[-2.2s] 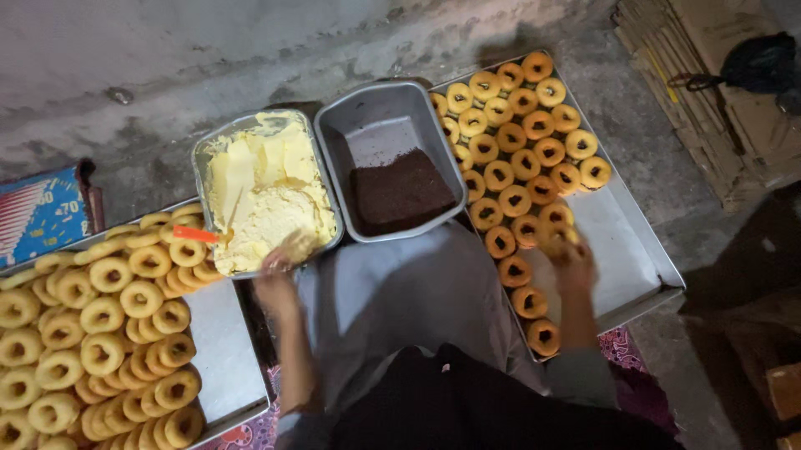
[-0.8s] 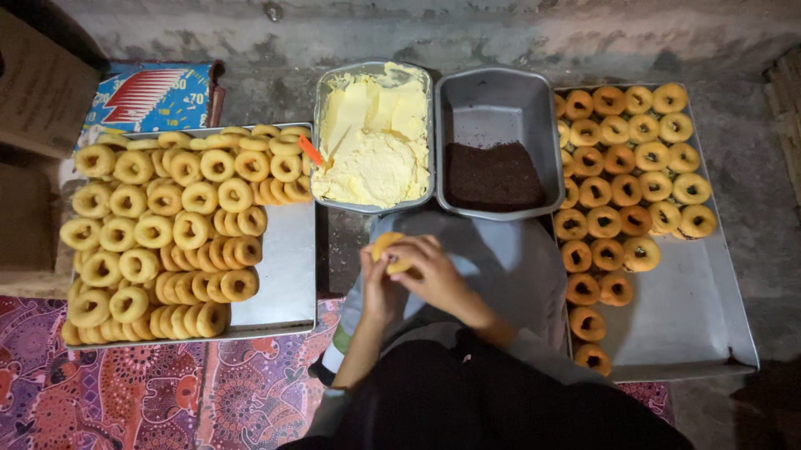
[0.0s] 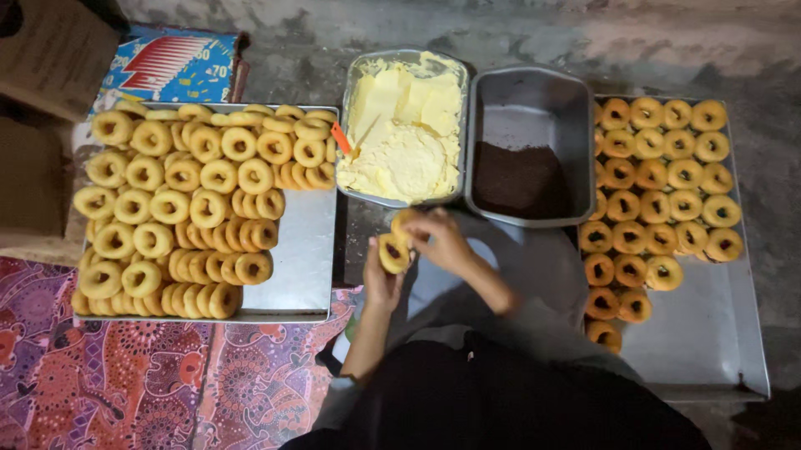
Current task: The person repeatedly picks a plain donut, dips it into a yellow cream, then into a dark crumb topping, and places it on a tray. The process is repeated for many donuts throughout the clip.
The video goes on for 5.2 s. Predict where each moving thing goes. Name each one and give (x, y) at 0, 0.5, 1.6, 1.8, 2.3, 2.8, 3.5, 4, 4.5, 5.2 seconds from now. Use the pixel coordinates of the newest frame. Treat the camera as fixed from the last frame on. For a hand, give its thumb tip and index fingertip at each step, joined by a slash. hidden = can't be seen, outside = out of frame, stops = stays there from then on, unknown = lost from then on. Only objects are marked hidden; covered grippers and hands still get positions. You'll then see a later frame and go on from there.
golden ring donut: (392, 254) (373, 221) (392, 220) (423, 222) (513, 186) (494, 187) (522, 203) (636, 325) (638, 348) (631, 349)
golden ring donut: (407, 226) (378, 202) (419, 194) (436, 196) (544, 190) (546, 185) (591, 209) (726, 348) (716, 378) (694, 372)
left hand: (369, 240)/(397, 235) (352, 212)/(372, 203) (371, 218)/(388, 209) (407, 215)/(421, 209) (517, 194)/(511, 187) (480, 184)/(491, 179) (506, 201)/(518, 199) (637, 318)/(632, 318) (642, 348)/(642, 340) (592, 316)/(595, 314)
right hand: (411, 241)/(408, 228) (385, 223)/(375, 213) (417, 215)/(412, 202) (441, 219)/(437, 205) (561, 192)/(557, 182) (559, 190)/(556, 174) (607, 223)/(608, 210) (714, 367)/(727, 361) (722, 390)/(729, 388) (710, 400)/(702, 387)

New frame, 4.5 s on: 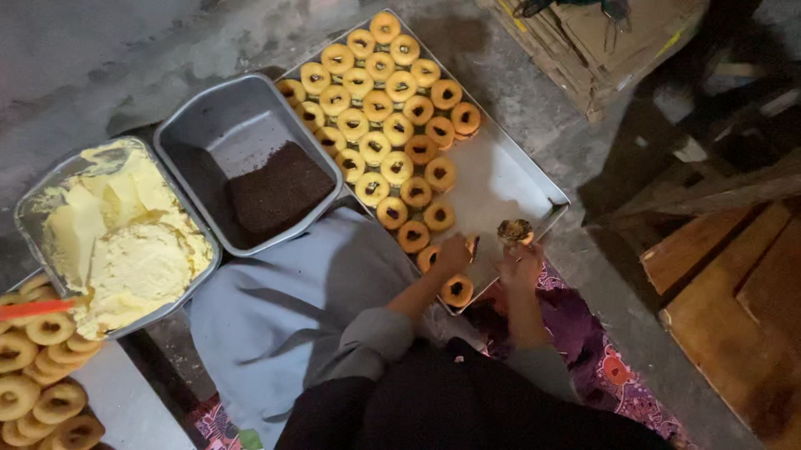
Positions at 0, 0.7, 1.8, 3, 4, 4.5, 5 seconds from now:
golden ring donut: (514, 233) (503, 238) (331, 256) (308, 298) (315, 308) (325, 312) (335, 322)
left hand: (467, 247)/(463, 241) (396, 268)/(399, 263) (211, 317)/(149, 315) (191, 344)/(210, 314) (192, 393)/(239, 337) (240, 390)/(240, 350) (232, 406)/(242, 357)
right hand: (521, 239)/(526, 233) (523, 251)/(517, 243) (326, 293)/(329, 263) (309, 327)/(288, 298) (307, 330)/(284, 309) (311, 321)/(287, 313) (290, 365)/(289, 327)

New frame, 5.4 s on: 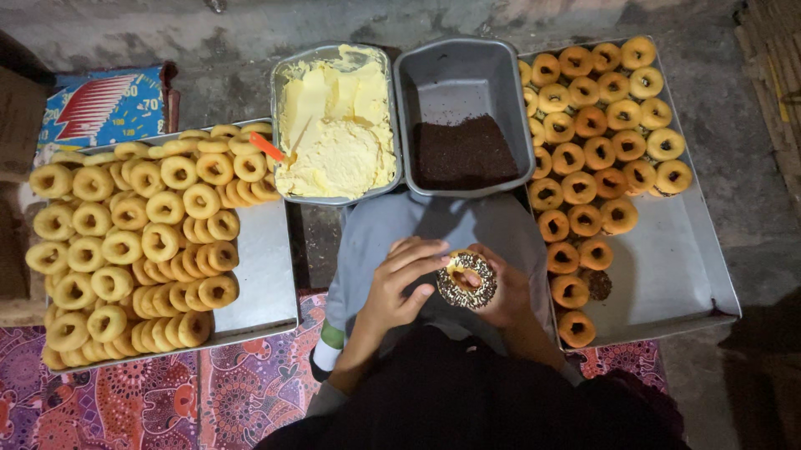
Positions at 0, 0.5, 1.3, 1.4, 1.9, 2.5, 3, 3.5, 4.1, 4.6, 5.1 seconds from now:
golden ring donut: (466, 279) (462, 227) (477, 167) (503, 182) (636, 270) (603, 283) (593, 280) stops
golden ring donut: (218, 291) (218, 291) (218, 291) (218, 291) (218, 291) (218, 291) (218, 291) (218, 291) (218, 291) (220, 286) (256, 266)
golden ring donut: (195, 295) (195, 295) (195, 295) (195, 295) (195, 295) (195, 295) (195, 295) (195, 295) (195, 295) (202, 291) (247, 271)
left hand: (436, 286)/(447, 258) (396, 227)/(400, 224) (390, 220)/(386, 217) (390, 221)/(388, 216) (387, 221)/(382, 212) (392, 224)/(380, 210) (347, 249)/(331, 240) (285, 282)/(265, 283) (296, 280)/(283, 265) (231, 271)/(199, 277) (257, 266)/(217, 266)
right hand: (445, 288)/(454, 261) (477, 226)/(472, 218) (484, 169)/(480, 157) (517, 183)/(509, 170) (638, 274)/(645, 263) (595, 284)/(607, 275) (627, 269)/(632, 266) (622, 268)/(649, 267) (601, 216)/(626, 209) (600, 220)/(621, 207) (448, 230)/(452, 215)

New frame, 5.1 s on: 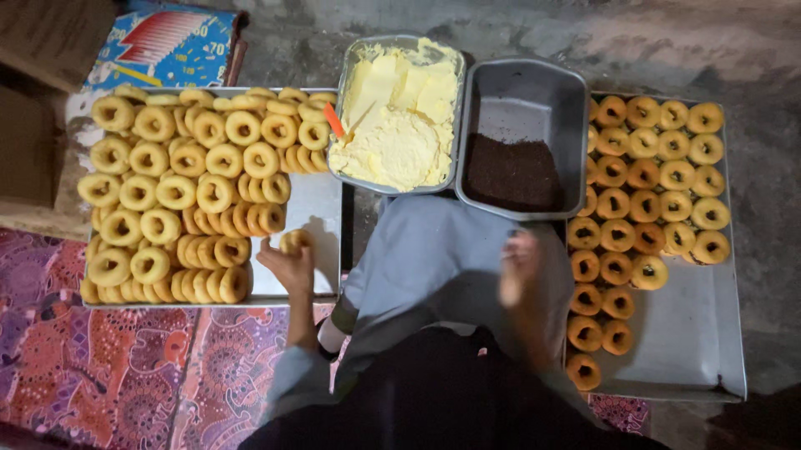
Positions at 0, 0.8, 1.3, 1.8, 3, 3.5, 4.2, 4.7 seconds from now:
golden ring donut: (298, 241) (476, 262) (483, 287) (485, 290) (384, 156) (396, 151) (372, 188) (380, 191)
golden ring donut: (288, 244) (434, 313) (428, 341) (422, 373) (351, 235) (362, 214) (359, 208) (373, 209)
left hand: (304, 243)/(266, 235) (443, 310)/(437, 242) (461, 357)/(474, 302) (437, 400)/(442, 362) (324, 233)/(340, 222) (341, 213)/(353, 198) (343, 209)/(356, 195) (356, 208)/(369, 195)
right hand: (508, 254)/(515, 241) (507, 270)/(497, 251) (523, 299)/(511, 282) (526, 298)/(503, 286) (381, 174)/(373, 162) (393, 170)/(383, 161) (368, 214)/(364, 203) (386, 212)/(378, 200)

